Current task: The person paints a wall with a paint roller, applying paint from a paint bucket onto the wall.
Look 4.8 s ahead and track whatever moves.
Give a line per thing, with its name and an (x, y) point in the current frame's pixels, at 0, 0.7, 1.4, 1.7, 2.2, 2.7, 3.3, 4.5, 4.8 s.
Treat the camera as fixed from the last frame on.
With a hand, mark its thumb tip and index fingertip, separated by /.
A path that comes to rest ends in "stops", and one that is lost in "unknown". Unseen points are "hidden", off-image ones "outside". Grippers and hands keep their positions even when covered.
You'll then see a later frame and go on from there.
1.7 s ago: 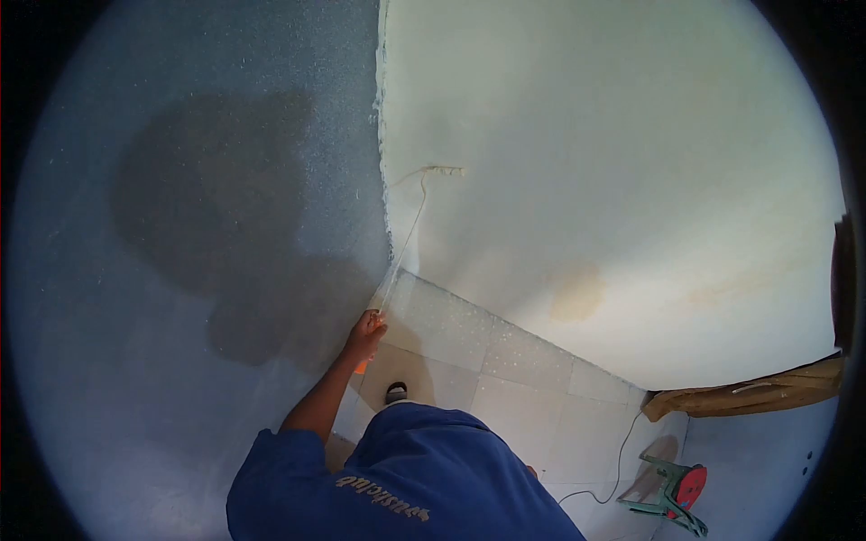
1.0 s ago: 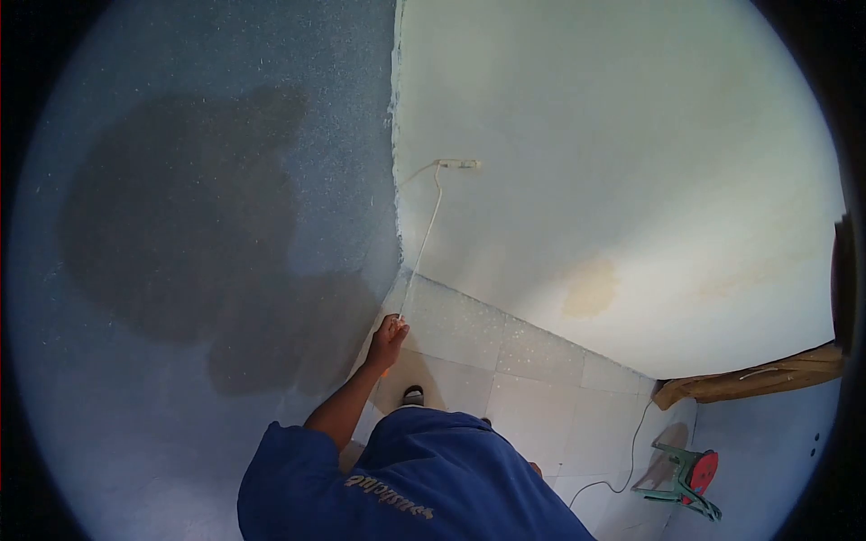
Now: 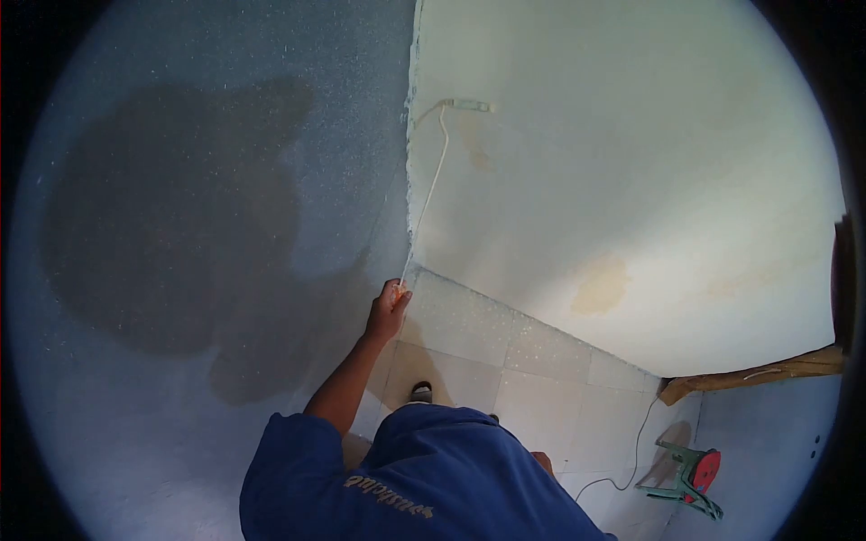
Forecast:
long-handled paint roller: (428, 199) (445, 246) (446, 238) (449, 249) (435, 246) (434, 246) (439, 246) (452, 254) (438, 232)
left hand: (405, 296)/(397, 286) (417, 329)/(410, 320) (425, 326)/(418, 317) (426, 332)/(420, 325) (420, 326)/(416, 322) (420, 327)/(417, 325) (427, 326)/(426, 325) (440, 327)/(437, 338) (436, 311)/(434, 323)
right hand: (523, 461)/(523, 456) (526, 455)/(522, 454) (525, 460)/(524, 457) (526, 468)/(525, 462) (526, 463)/(523, 461) (525, 464)/(523, 462) (533, 466)/(530, 464) (548, 468)/(543, 467) (543, 468)/(538, 465)

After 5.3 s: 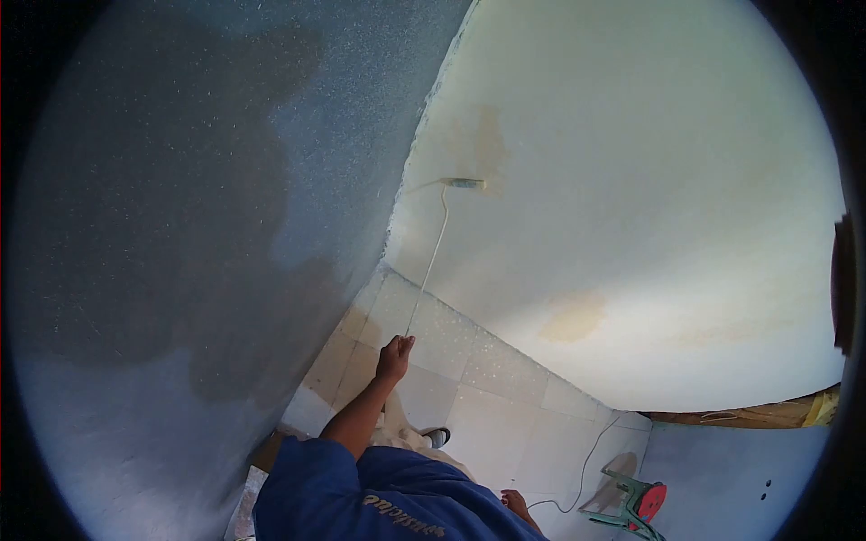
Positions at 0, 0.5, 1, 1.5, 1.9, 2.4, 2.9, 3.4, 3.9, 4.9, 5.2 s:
long-handled paint roller: (433, 258) (413, 205) (438, 236) (441, 243) (452, 216) (442, 232) (439, 239) (453, 206) (442, 236) (460, 186) (497, 113)
left hand: (410, 338)/(404, 345) (393, 300)/(385, 309) (386, 316)/(376, 321) (394, 324)/(384, 326) (403, 308)/(389, 310) (392, 315)/(382, 315) (391, 321)/(378, 323) (406, 300)/(394, 304) (395, 320)/(382, 325) (400, 291)/(383, 297) (434, 235)/(415, 243)
right hand: (501, 495)/(496, 490) (503, 489)/(497, 487) (501, 487)/(497, 484) (497, 487)/(493, 484) (498, 482)/(493, 482) (494, 486)/(490, 484) (493, 481)/(489, 480) (494, 484)/(490, 483) (492, 481)/(486, 484) (468, 468)/(460, 476) (464, 470)/(470, 463)

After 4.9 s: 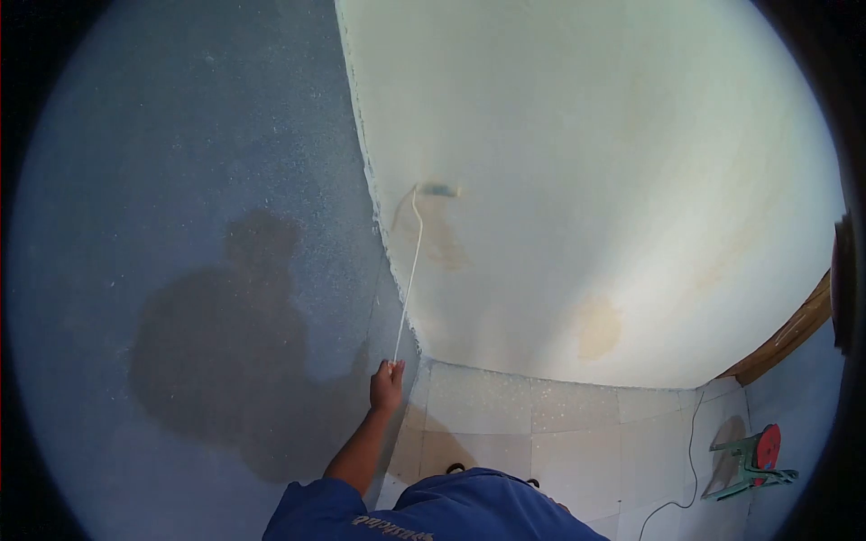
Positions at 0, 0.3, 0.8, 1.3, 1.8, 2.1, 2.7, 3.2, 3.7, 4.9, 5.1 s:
long-handled paint roller: (413, 272) (402, 212) (429, 341) (410, 279) (413, 310) (400, 306) (403, 310) (415, 326) (404, 306) (426, 327) (422, 320)
left hand: (400, 362)/(392, 372) (398, 314)/(391, 324) (412, 402)/(405, 409) (406, 366)/(403, 377) (405, 386)/(402, 397) (399, 379)/(398, 391) (398, 384)/(396, 393) (406, 393)/(404, 404) (402, 382)/(400, 392) (412, 396)/(408, 407) (411, 393)/(409, 403)
right hand: (543, 499)/(540, 510) (540, 503)/(546, 495) (551, 504)/(552, 506) (553, 495)/(552, 502) stops

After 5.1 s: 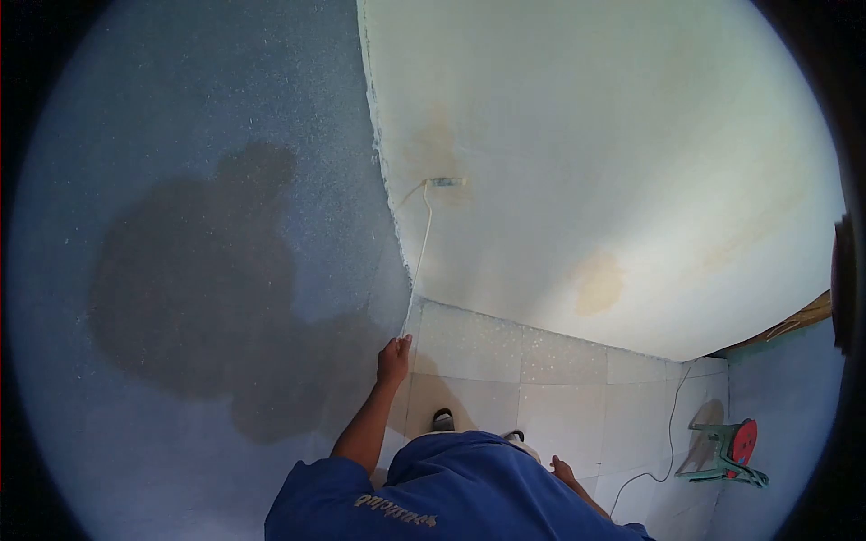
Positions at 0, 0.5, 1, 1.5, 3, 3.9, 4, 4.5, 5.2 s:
long-handled paint roller: (421, 258) (420, 258) (422, 262) (375, 166) (429, 199) (423, 188) (426, 208) (422, 179) (426, 204)
left hand: (406, 338)/(402, 349) (406, 337)/(401, 347) (405, 338)/(399, 352) (374, 265)/(373, 284) (413, 299)/(405, 310) (409, 291)/(401, 303) (411, 304)/(403, 315) (411, 284)/(402, 297) (411, 299)/(403, 309)

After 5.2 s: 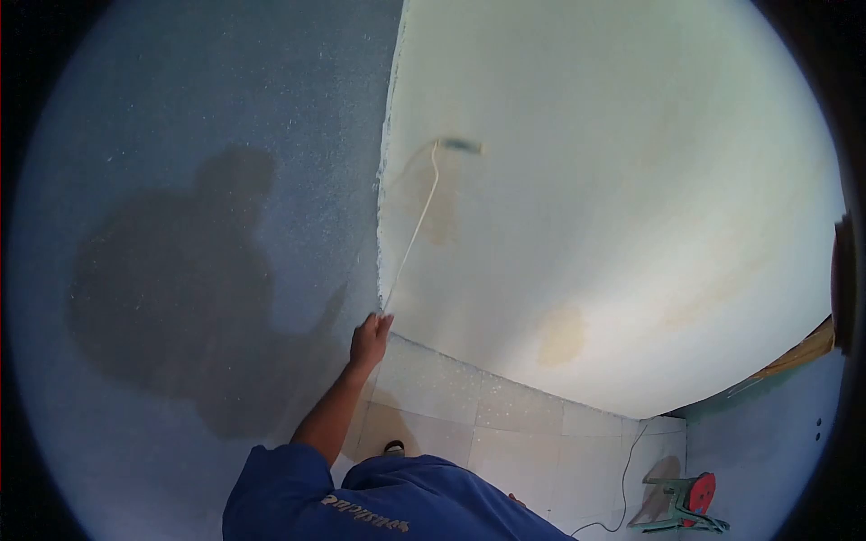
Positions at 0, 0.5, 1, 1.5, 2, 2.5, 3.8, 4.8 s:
long-handled paint roller: (415, 234) (416, 267) (421, 329) (403, 278) (417, 311) (384, 294) (378, 294) (388, 308)
left hand: (387, 317)/(378, 327) (388, 345)/(379, 353) (399, 369)/(392, 382) (384, 352)/(378, 367) (394, 372)/(389, 382) (375, 357)/(374, 373) (372, 360)/(372, 375) (381, 365)/(381, 381)
right hand: (501, 494)/(497, 502) (501, 477)/(493, 487) (512, 485)/(506, 495) (506, 500)/(503, 507) (509, 476)/(502, 484) (509, 492)/(503, 502) (511, 478)/(504, 486) (513, 478)/(505, 487)

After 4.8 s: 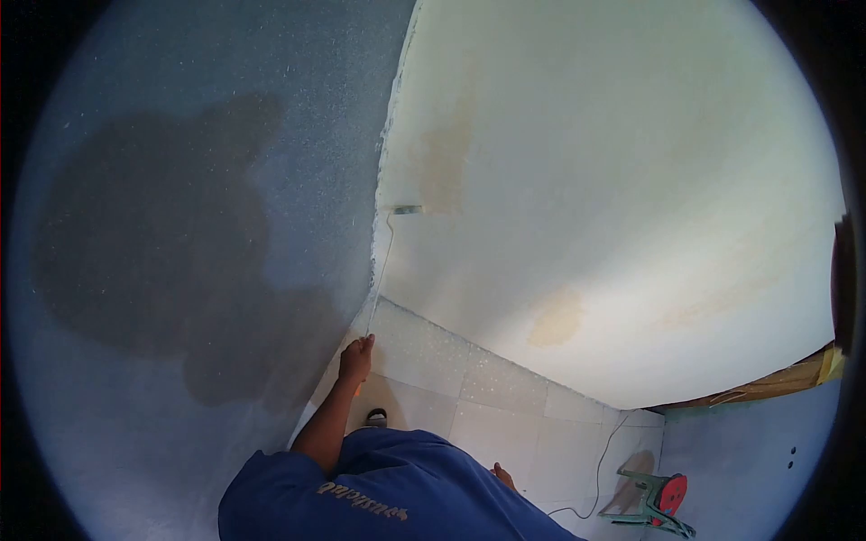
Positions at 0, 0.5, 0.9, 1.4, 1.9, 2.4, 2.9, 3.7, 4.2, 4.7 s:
long-handled paint roller: (382, 277) (390, 268) (385, 251) (389, 268) (388, 265) (389, 268) (399, 272) (392, 267) (386, 265) (384, 265)
right hand: (495, 462)/(485, 469) (494, 462)/(486, 470) (493, 462)/(486, 470) (492, 460)/(484, 469) (489, 464)/(482, 472) (488, 461)/(481, 470) (502, 475)/(499, 477) stops

